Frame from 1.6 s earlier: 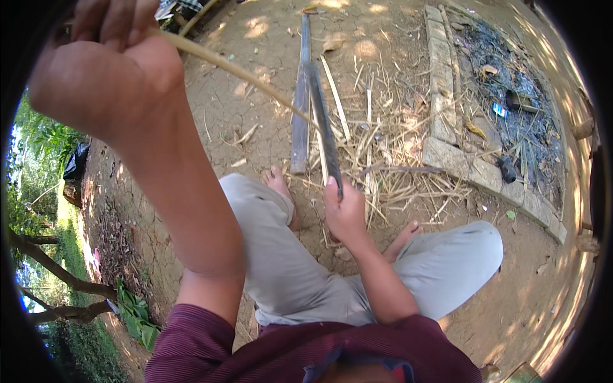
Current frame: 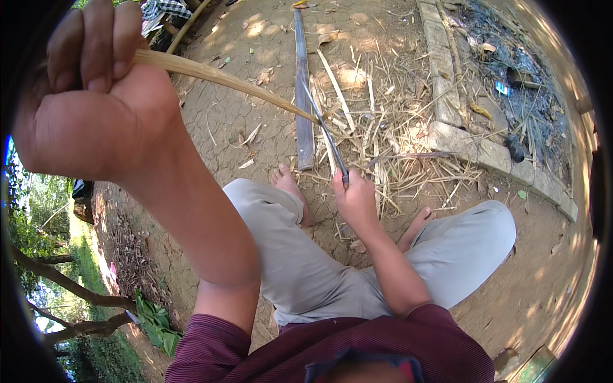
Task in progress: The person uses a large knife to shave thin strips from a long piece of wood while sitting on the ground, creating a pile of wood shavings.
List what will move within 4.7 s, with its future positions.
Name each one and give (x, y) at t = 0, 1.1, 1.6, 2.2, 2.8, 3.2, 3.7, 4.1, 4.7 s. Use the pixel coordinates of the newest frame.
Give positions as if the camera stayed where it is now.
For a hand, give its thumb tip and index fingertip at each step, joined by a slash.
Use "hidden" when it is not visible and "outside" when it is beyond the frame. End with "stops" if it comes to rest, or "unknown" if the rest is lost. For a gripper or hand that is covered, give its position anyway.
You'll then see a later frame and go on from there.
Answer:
large knife with red-brown handle: (333, 149) (341, 154) (342, 149) (346, 147) (350, 141) (354, 151) (358, 145) (351, 140) (364, 149)
long thin bamboo strip: (187, 66) hidden (208, 60) (279, 21) outside outside outside outside outside
right hand: (333, 173)/(340, 179) (340, 170)/(347, 181) (341, 168)/(347, 177) (342, 161)/(342, 177) (347, 159)/(346, 173) (349, 161)/(354, 174) (357, 158)/(355, 175) (354, 156)/(350, 174) (356, 161)/(361, 171)

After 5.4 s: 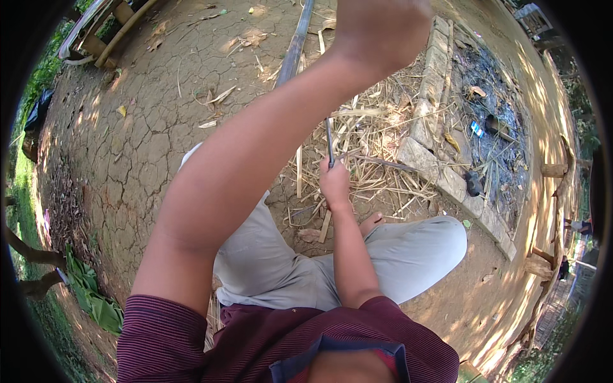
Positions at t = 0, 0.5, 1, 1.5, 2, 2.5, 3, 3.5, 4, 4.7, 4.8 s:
large knife with red-brown handle: (329, 142) (347, 123) (343, 123) (328, 139) (323, 141) (321, 141) (330, 129) (321, 140) (322, 140) (320, 142) (322, 138)
long thin bamboo strip: hidden hidden hidden hidden (343, 64) (348, 62) (345, 59) (355, 70) (351, 71) (358, 78) (361, 70)
right hand: (327, 152)/(329, 161) (327, 151)/(326, 162) (334, 145)/(331, 159) (324, 154)/(320, 168) (318, 156)/(317, 171) (314, 156)/(315, 170) (322, 148)/(317, 162) (313, 158)/(311, 172) (316, 166)/(322, 178) (314, 160)/(316, 171) (315, 160)/(317, 172)

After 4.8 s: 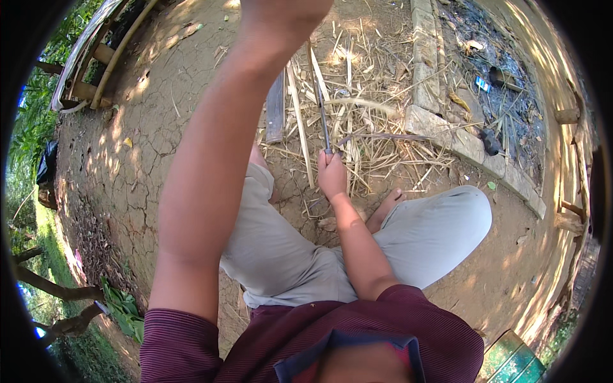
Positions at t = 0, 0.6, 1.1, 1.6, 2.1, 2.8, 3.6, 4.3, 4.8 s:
large knife with red-brown handle: (325, 129) (326, 107) (323, 138) (340, 108) (322, 119) (331, 145) (322, 126) (325, 135) (323, 129)
long thin bamboo strip: (309, 53) (292, 58) (290, 45) (290, 54) (276, 47) (282, 40) (282, 42) (288, 35) (280, 26)
right hand: (321, 153)/(327, 165) (327, 143)/(330, 155) (323, 155)/(324, 170) (325, 150)/(334, 150) (321, 147)/(328, 159) (328, 161)/(329, 172) (321, 153)/(327, 163) (322, 158)/(329, 168) (318, 156)/(325, 168)

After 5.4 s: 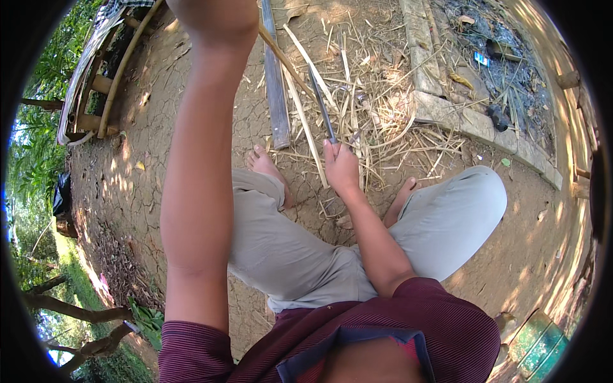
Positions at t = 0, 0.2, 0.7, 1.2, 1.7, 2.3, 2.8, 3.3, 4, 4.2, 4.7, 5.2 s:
large knife with red-brown handle: (326, 117) (324, 108) (329, 105) (331, 129) (335, 133) (339, 135) (338, 131) (332, 101) (333, 121) (340, 144) (338, 122) (340, 142)
long thin bamboo strip: (266, 36) (284, 36) (295, 45) (278, 28) (295, 62) (282, 57) (279, 42) (262, 54) (268, 57) (271, 58) (260, 44) (255, 40)
right hand: (326, 139)/(332, 152) (325, 138)/(333, 145) (328, 135)/(334, 146) (330, 143)/(335, 153) (337, 152)/(344, 159) (337, 149)/(344, 158) (340, 153)/(349, 159) (333, 133)/(340, 143) (335, 147)/(343, 155) (337, 154)/(345, 163) (338, 148)/(342, 160) (342, 158)/(344, 171)

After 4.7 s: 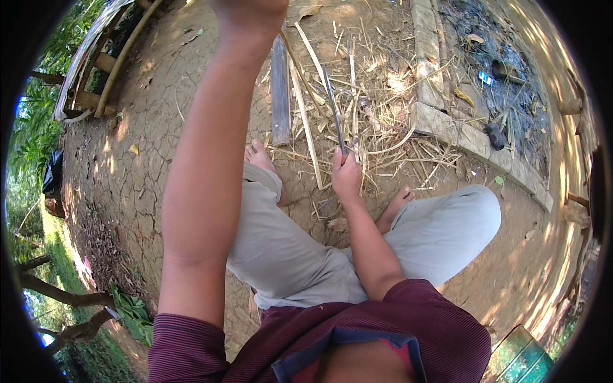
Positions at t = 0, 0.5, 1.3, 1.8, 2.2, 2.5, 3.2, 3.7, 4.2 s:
large knife with red-brown handle: (338, 126) (338, 146) (336, 127) (303, 120) (297, 121) (322, 110) (329, 142) (292, 159) (319, 152)
long thin bamboo strip: (285, 40) (282, 35) (230, 5) (222, 5) (227, 18) (251, 8) (264, 63) (248, 175) (241, 170)
right hand: (336, 152)/(339, 165) (338, 162)/(338, 175) (333, 146)/(334, 161) (309, 161)/(319, 162) (307, 167)/(317, 168) (316, 163)/(322, 162) (327, 176)/(334, 187) (312, 201)/(322, 208) (320, 192)/(326, 195)

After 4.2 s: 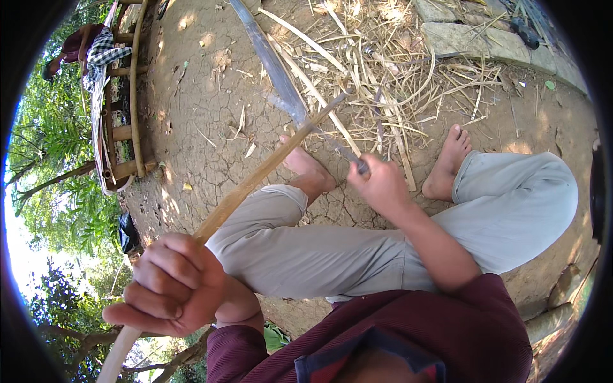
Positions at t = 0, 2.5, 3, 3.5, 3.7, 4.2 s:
large knife with red-brown handle: (326, 137) (385, 108) stops
long thin bamboo strip: (206, 232) hidden (139, 192) (180, 223) (215, 234) (321, 196)
right hand: (343, 179)/(355, 177) (505, 223)/(503, 210) (436, 193)/(435, 190) (387, 183)/(397, 176) (352, 146)/(362, 144) (417, 151)/(419, 148)

